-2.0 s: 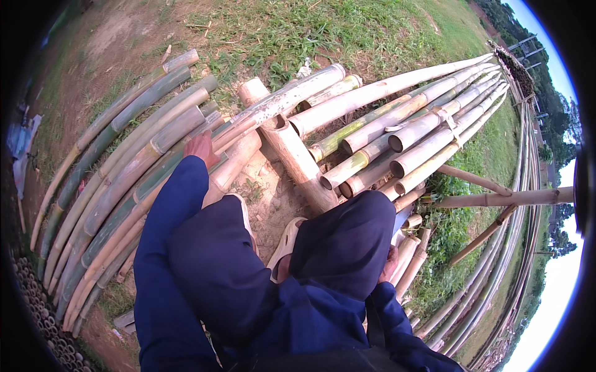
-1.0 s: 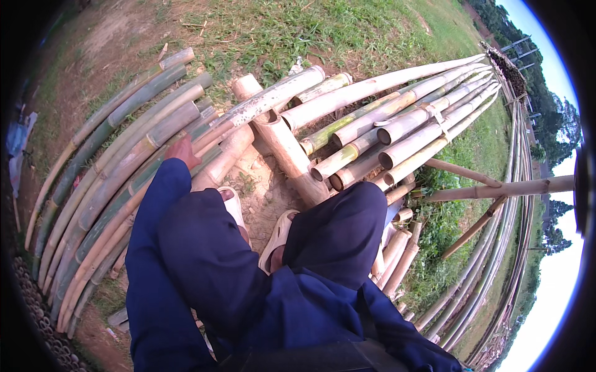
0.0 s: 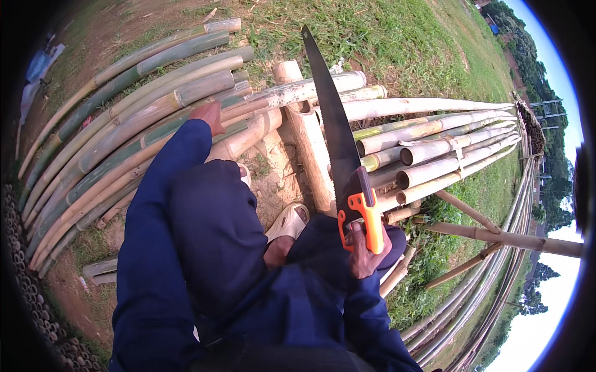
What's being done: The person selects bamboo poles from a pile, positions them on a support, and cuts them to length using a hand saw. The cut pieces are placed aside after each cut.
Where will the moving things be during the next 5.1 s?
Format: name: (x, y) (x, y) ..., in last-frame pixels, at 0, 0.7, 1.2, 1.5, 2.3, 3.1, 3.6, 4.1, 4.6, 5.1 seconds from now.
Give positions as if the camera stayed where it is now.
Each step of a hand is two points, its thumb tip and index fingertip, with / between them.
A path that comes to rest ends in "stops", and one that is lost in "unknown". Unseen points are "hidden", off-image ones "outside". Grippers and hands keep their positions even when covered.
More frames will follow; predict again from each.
hand saw with orange handle: (343, 153) (286, 133) (283, 126) (283, 125) (284, 124) (280, 116) (283, 117) (285, 124) (285, 124) (278, 107)
right hand: (355, 223)/(357, 220) (292, 184)/(297, 182) (289, 177)/(294, 174) (291, 178)/(295, 173) (290, 180)/(295, 170) (289, 165)/(293, 169) (293, 171)/(296, 170) (298, 183)/(299, 184) (297, 181)/(300, 183) (288, 158)/(289, 157)

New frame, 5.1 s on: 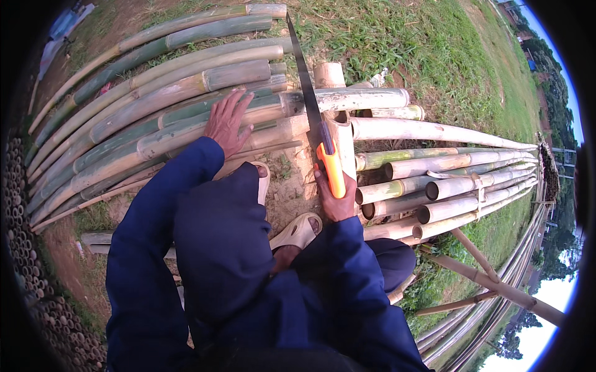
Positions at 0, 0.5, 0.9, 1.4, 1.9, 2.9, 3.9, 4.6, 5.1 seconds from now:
hand saw with orange handle: (314, 113) (313, 124) (314, 129) (314, 115) (315, 117) (311, 113) (316, 139) (323, 172) (322, 161)
left hand: (252, 132)/(248, 92) (257, 126)/(247, 103) (259, 124)/(252, 100) (258, 124)/(251, 100) (256, 126)/(252, 100) (256, 127)/(250, 103) (258, 120)/(251, 96) (257, 127)/(251, 101) (256, 128)/(251, 103)
right hand: (315, 172)/(316, 170) (315, 189)/(319, 194) (316, 195)/(318, 196) (316, 170)/(321, 180) (316, 178)/(319, 185) (312, 174)/(315, 183) (321, 206)/(323, 206) (325, 244)/(326, 238) (328, 230)/(329, 223)

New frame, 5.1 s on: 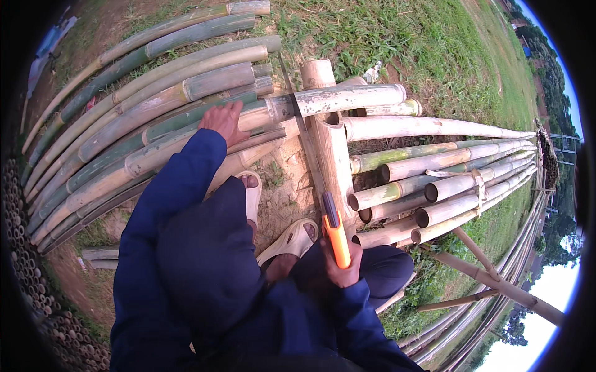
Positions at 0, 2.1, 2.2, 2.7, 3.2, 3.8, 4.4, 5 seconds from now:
hand saw with orange handle: (314, 167) (310, 172) (319, 193) (317, 194) (321, 189) (309, 146) (307, 148) (315, 179)
right hand: (323, 241)/(323, 233) (319, 239)/(322, 231) (326, 264)/(328, 250) (329, 260)/(329, 251) (328, 254)/(331, 243) (317, 208)/(320, 209) (317, 220)/(320, 222) (324, 242)/(323, 229)

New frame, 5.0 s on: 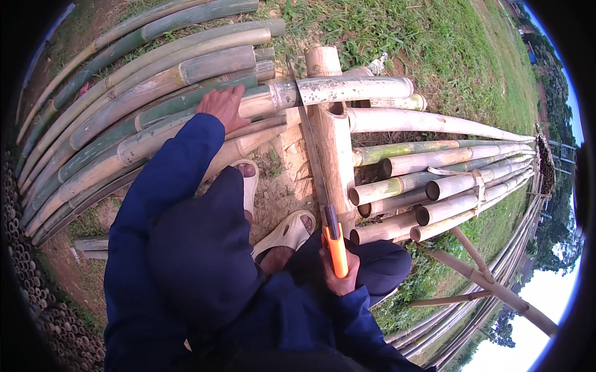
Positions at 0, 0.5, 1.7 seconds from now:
hand saw with orange handle: (317, 172) (320, 170) (323, 192)
long pale bamboo pole with speckled end: (254, 100) (253, 101) (259, 130)
left hand: (245, 119)/(238, 92) (247, 119)/(236, 95) (245, 149)/(242, 122)
right hand: (323, 238)/(322, 225) (326, 233)/(327, 230) (329, 266)/(332, 262)

